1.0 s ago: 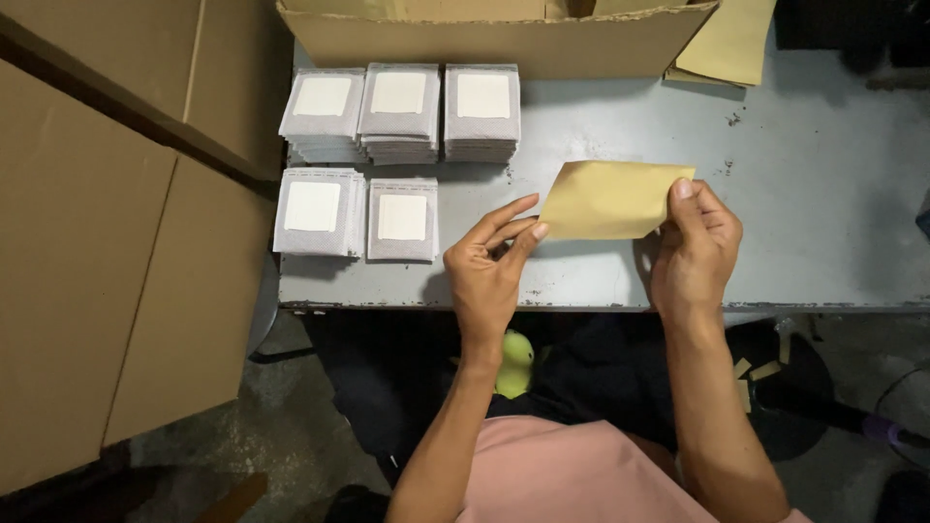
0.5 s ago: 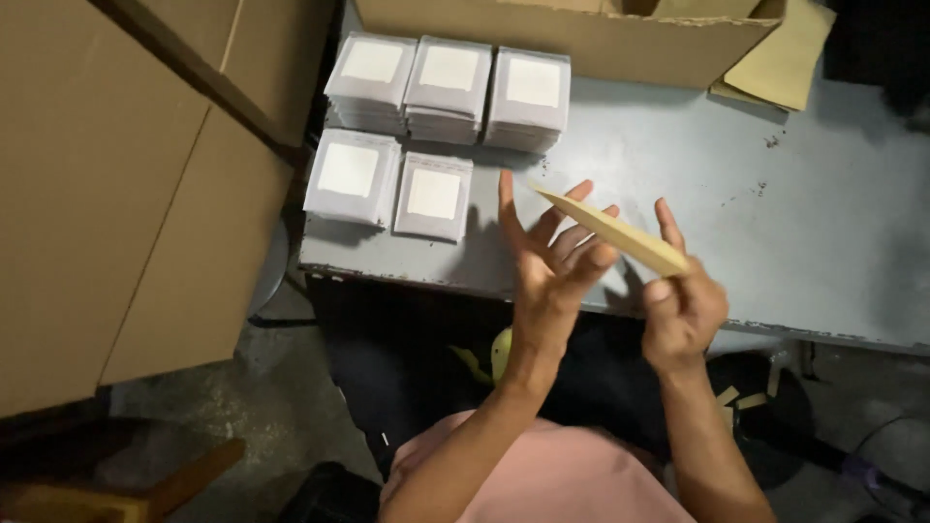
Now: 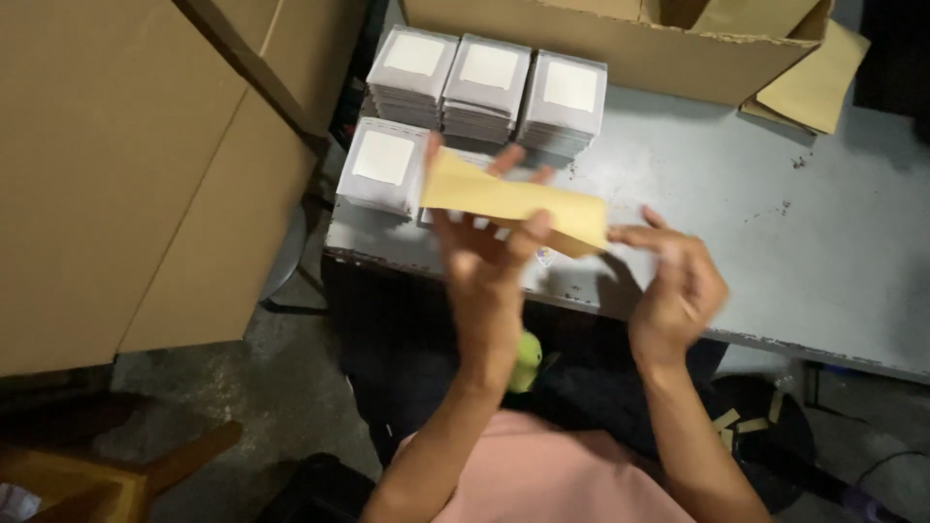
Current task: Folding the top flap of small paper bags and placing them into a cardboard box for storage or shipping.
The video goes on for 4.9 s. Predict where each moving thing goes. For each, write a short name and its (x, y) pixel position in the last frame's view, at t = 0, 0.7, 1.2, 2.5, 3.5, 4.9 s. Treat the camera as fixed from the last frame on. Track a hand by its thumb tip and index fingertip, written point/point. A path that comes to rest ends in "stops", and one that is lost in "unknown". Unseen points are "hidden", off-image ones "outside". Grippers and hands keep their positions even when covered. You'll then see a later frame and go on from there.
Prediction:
small yellow-brown paper bag: (514, 202) (380, 186) (524, 174) (568, 185) (596, 205) (657, 206)
white square sachet: (466, 179) (461, 167) (665, 183) (664, 219) hidden hidden
left hand: (541, 218)/(434, 140) (386, 193)/(291, 151) (518, 162)/(441, 126) (571, 169)/(485, 158) (622, 197)/(518, 152) (618, 237)/(616, 225)
right hand: (654, 249)/(623, 249) (462, 217)/(455, 196) (672, 205)/(698, 178) (670, 213)/(688, 211) (643, 229)/(650, 218) (703, 195)/(691, 189)

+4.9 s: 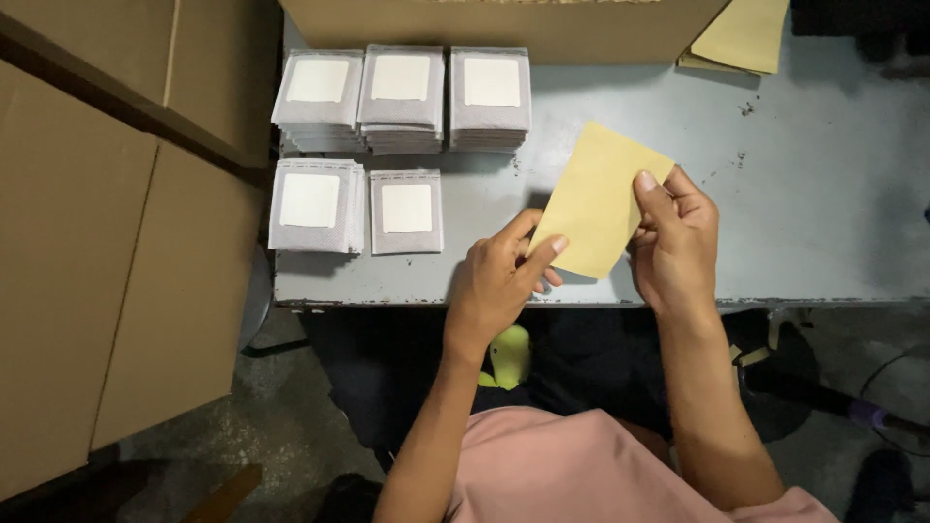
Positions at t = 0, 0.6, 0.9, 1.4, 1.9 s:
small yellow-brown paper bag: (600, 199) (600, 200) (608, 188) (601, 27) outside
left hand: (563, 245)/(562, 227) (548, 246)/(550, 248) (562, 246)/(548, 221) outside outside
right hand: (646, 177)/(633, 170) (642, 176)/(635, 172) (645, 164)/(666, 144) outside outside

